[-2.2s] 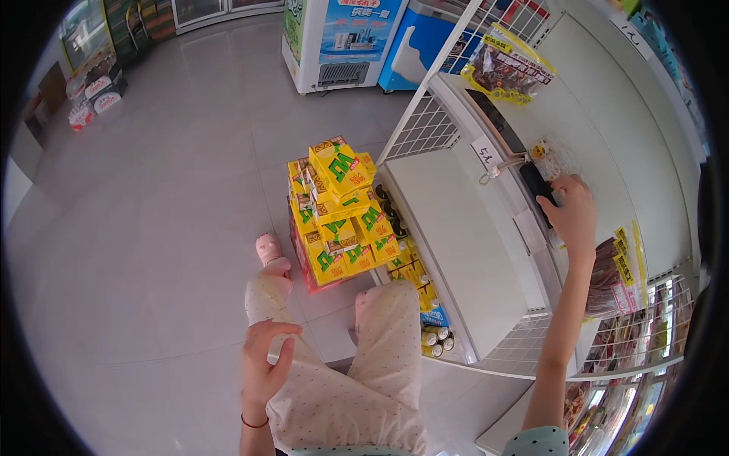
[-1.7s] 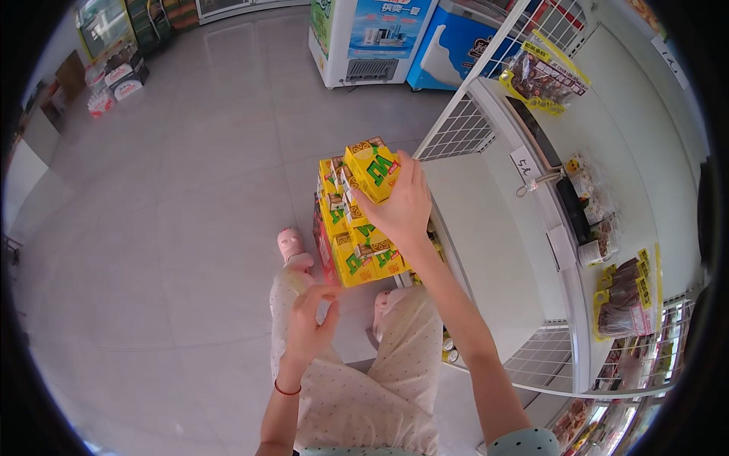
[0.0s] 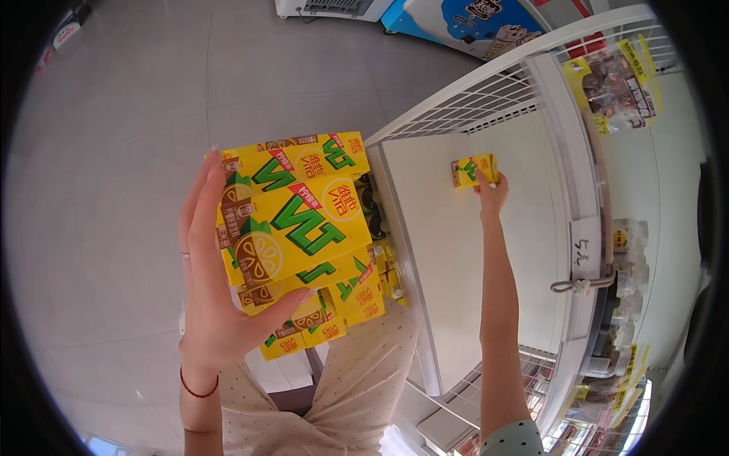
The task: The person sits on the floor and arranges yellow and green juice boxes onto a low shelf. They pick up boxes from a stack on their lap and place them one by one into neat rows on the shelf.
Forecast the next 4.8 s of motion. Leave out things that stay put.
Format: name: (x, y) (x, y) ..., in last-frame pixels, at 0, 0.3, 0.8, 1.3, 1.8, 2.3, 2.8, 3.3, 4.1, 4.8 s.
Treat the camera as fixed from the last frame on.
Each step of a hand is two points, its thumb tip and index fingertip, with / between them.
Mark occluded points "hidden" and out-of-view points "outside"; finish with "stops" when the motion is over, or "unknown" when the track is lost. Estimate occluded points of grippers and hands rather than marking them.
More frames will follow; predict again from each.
yellow VLT juice box: (474, 171) (480, 146) (486, 139) (482, 147) stops
yellow VLT juice box: (296, 230) (308, 239) (299, 255) (469, 267) (478, 204) (484, 163) (487, 161) (480, 169) stops
yellow VLT juice box: hidden hidden hidden (307, 278) (307, 278) (307, 278) (308, 278) (316, 277) (478, 179) (473, 138)
yellow VLT juice box: (273, 171) (273, 171) (273, 171) (273, 171) (273, 171) (273, 171) (273, 171) (273, 171) (273, 171) (293, 199)
left hand: (307, 303)/(232, 211) (298, 304)/(222, 214) (300, 304)/(222, 217) (404, 333)/(396, 290) (293, 317)/(283, 259) (273, 313)/(278, 261) (290, 321)/(292, 264) (290, 313)/(302, 256) (273, 233)/(268, 159) (270, 228)/(264, 161)
right hand: (478, 177)/(491, 176) (482, 151)/(499, 153) (483, 144)/(499, 150) (448, 318)/(424, 278) (478, 206)/(490, 204) (483, 167)/(493, 174) (487, 164)/(496, 169) (461, 228)/(457, 234) (482, 182)/(489, 183) (468, 143)/(470, 155)

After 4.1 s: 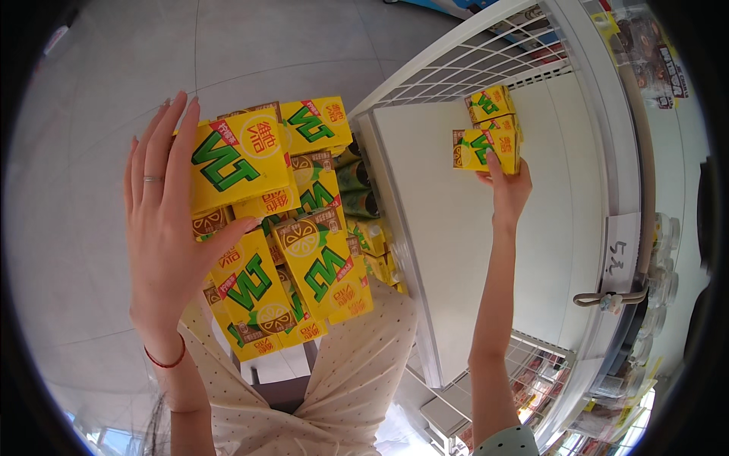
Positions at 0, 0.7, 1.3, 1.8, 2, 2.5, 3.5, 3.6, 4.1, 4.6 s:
yellow VLT juice box: (485, 149) (481, 106) (474, 103) stops
yellow VLT juice box: (226, 162) (231, 164) (240, 173) (453, 209) (483, 172) (486, 143) (471, 135) stops
yellow VLT juice box: (325, 268) (325, 268) (325, 268) (325, 268) (325, 268) (325, 268) (325, 268) (328, 267) (348, 284) (418, 319)
left hand: (226, 204)/(208, 115) (226, 199)/(209, 119) (256, 220)/(212, 128) (383, 293)/(364, 195) (333, 297)/(308, 210) (225, 216)/(205, 147) (267, 243)/(257, 182) (286, 260)/(284, 204) (321, 315)/(336, 259) (403, 338)/(397, 284)
right hand: (490, 153)/(498, 155) (476, 111)/(478, 125) (481, 153)/(477, 163) (473, 221)/(485, 198) (492, 182)/(501, 170) (486, 149)/(495, 159) (330, 315)/(366, 230) (314, 316)/(356, 242) (353, 329)/(384, 278) (450, 335)/(443, 279)

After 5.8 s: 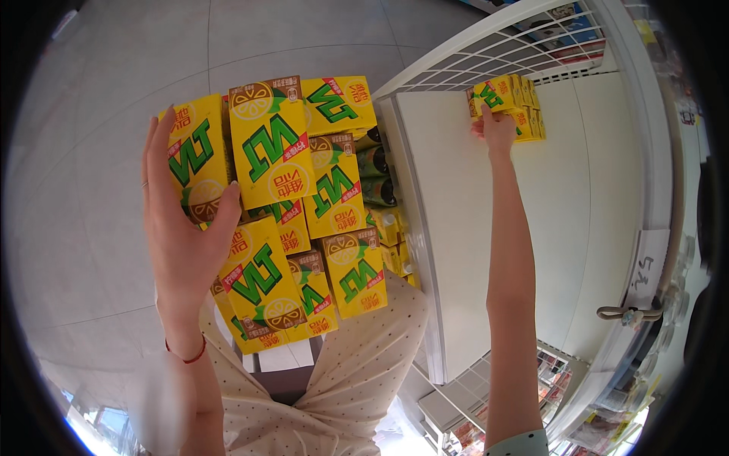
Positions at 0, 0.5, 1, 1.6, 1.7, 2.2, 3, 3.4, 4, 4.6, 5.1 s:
yellow VLT juice box: (196, 157) (196, 155) (160, 199) (476, 163) (498, 158) (497, 127) (506, 131) stops
yellow VLT juice box: (257, 279) (257, 279) (257, 279) (257, 279) (257, 279) (262, 279) (337, 325) (494, 202) (472, 104) (480, 93) (479, 93)
yellow VLT juice box: (272, 142) (272, 142) (272, 142) (272, 142) (272, 142) (272, 142) (272, 142) (272, 142) (272, 142) (279, 146) (367, 256)
left hand: (219, 188)/(176, 116) (220, 183)/(166, 102) (236, 265)/(93, 135) (294, 327)/(261, 215) (286, 325)/(255, 217) (263, 319)/(226, 222) (343, 352)/(355, 287) (324, 264)/(324, 186) (291, 189)/(293, 80) (287, 191)/(292, 70) (402, 277)/(338, 170)
right hand: (480, 104)/(476, 122) (477, 119)/(483, 126) (423, 246)/(416, 192) (480, 167)/(490, 160) (492, 159)/(502, 155) (491, 131)/(495, 146) (413, 332)/(399, 279) (495, 214)/(504, 198) (467, 110)/(468, 134) (461, 104)/(463, 124) (387, 301)/(382, 247)

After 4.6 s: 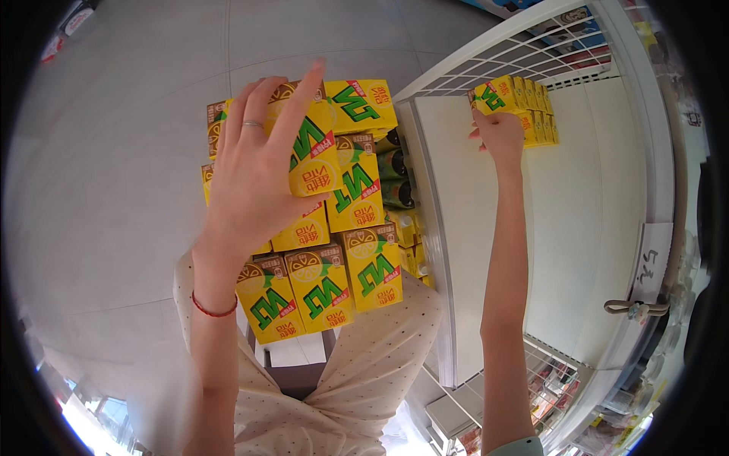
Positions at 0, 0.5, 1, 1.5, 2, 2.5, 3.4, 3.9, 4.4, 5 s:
yellow VLT juice box: (305, 141) (385, 240) (504, 171) (495, 143) (499, 130) (500, 132) hidden hidden hidden hidden
yellow VLT juice box: (354, 106) (354, 106) (354, 106) (354, 106) (354, 106) (352, 103) (487, 131) (483, 115) (478, 96) (476, 95)
yellow VLT juice box: (222, 125) (222, 125) (222, 125) (222, 125) (222, 125) (222, 125) (222, 125) (259, 119) (258, 118) (250, 121)
left hand: (309, 187)/(317, 72) (417, 269)/(360, 164) (336, 207)/(334, 144) (299, 176)/(318, 126) (318, 138)/(320, 84) (328, 125)/(320, 75) (270, 147)/(254, 79) (249, 150)/(241, 94) (247, 147)/(254, 89) (252, 146)/(217, 107)
right hand: (475, 109)/(477, 128) (401, 291)/(398, 241) (510, 166)/(522, 169) (489, 148)/(493, 161) (499, 133)/(496, 142) (477, 158)/(482, 175) (493, 130)/(509, 129) (474, 126)/(476, 140) (472, 108)/(469, 126) (339, 126)/(354, 115)

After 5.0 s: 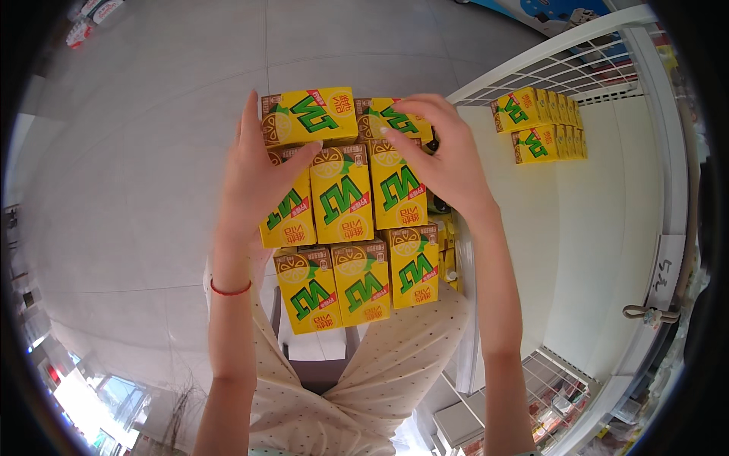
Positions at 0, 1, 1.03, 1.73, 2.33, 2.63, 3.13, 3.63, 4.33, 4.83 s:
yellow VLT juice box: (309, 116) (509, 147) (520, 154) (524, 154) (526, 147) (532, 151) stops
yellow VLT juice box: (286, 203) (286, 203) (286, 203) (280, 196) (284, 194) (279, 196) (351, 236) (493, 266) (504, 158) (508, 117)
left hand: (304, 141)/(268, 100) (336, 199)/(319, 135) (321, 198)/(304, 132) (310, 218)/(249, 166) (308, 217)/(249, 167) (300, 212)/(239, 166) (299, 240)/(336, 202) (462, 301)/(464, 268) (303, 314)/(287, 262) (314, 327)/(306, 254)
right hand: (392, 129)/(405, 120) (525, 158)/(555, 135) (534, 167)/(563, 148) (513, 163)/(515, 178) (508, 154)/(507, 176) (504, 163)/(501, 182) (378, 266)/(375, 201) (464, 293)/(501, 229) (500, 170)/(509, 169) (492, 128)/(489, 153)

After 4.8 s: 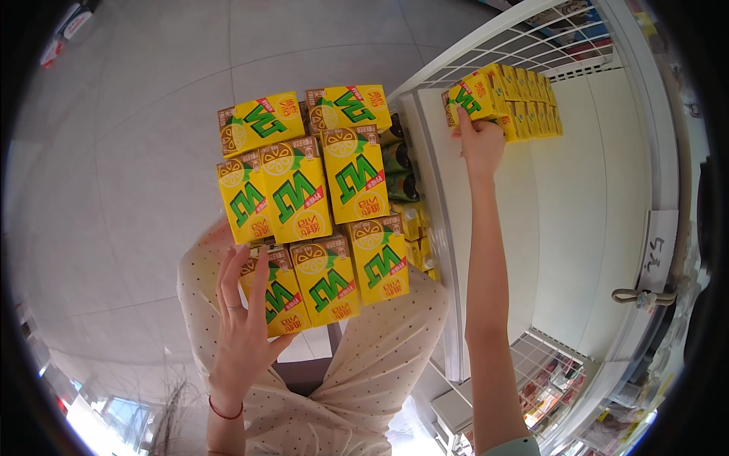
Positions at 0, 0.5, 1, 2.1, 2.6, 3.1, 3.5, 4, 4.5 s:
yellow VLT juice box: (275, 294) (276, 293) (291, 319) (456, 127) (453, 97) (448, 91) stops
yellow VLT juice box: (296, 190) (296, 190) (296, 190) (296, 190) (296, 190) (296, 190) (296, 189) (410, 240) (495, 185)
left hand: (288, 329)/(267, 256) (278, 320)/(274, 250) (337, 362)/(238, 256) (316, 253)/(287, 175) (298, 247)/(303, 151) (278, 241)/(291, 143) (277, 233)/(292, 135) (433, 301)/(340, 179) (387, 315)/(387, 219)
right hand: (458, 110)/(457, 135) (453, 106)/(455, 126) (367, 307)/(360, 269) (440, 152)/(451, 138) (441, 116)/(446, 120) (445, 113)/(457, 128) (403, 209)/(402, 182) (358, 276)/(399, 221) (482, 203)/(498, 186)

